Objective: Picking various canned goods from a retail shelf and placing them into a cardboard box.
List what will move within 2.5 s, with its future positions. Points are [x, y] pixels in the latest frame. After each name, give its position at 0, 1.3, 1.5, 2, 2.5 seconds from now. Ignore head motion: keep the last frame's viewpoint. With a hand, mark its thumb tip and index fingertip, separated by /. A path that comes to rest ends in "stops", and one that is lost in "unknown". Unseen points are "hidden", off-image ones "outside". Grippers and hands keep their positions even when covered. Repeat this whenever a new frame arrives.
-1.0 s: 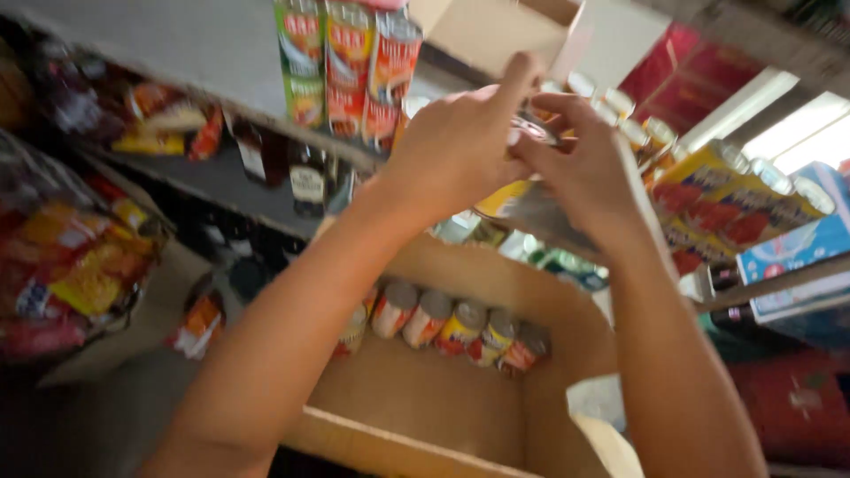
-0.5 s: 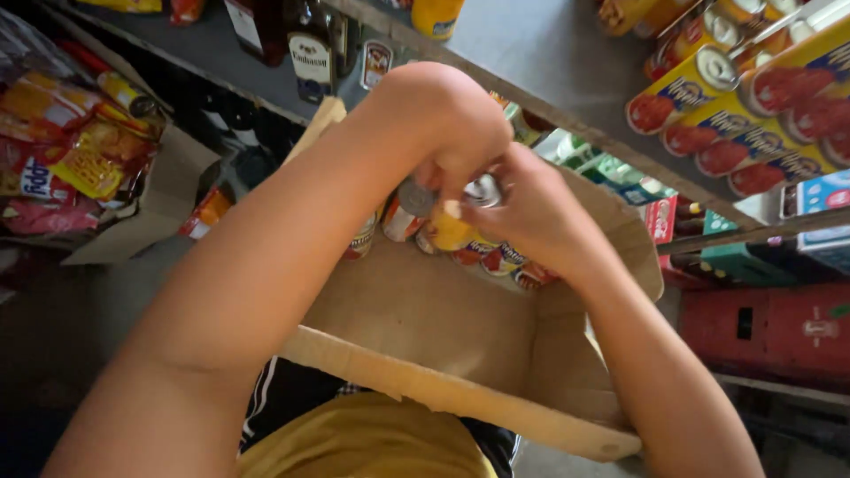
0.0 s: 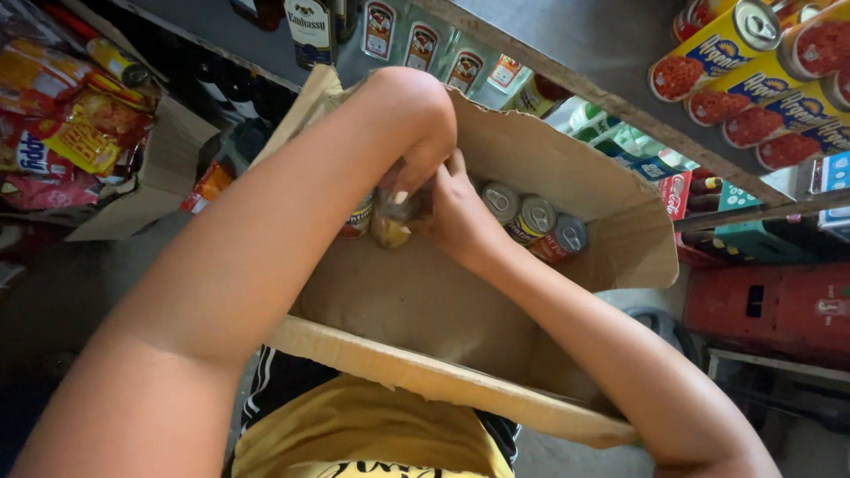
small orange can: outside outside outside outside [558, 4]
left hand: [392, 189]/[401, 191] outside outside outside outside
right hand: [406, 226]/[416, 150] [469, 73]/[466, 34] outside outside [556, 20]/outside

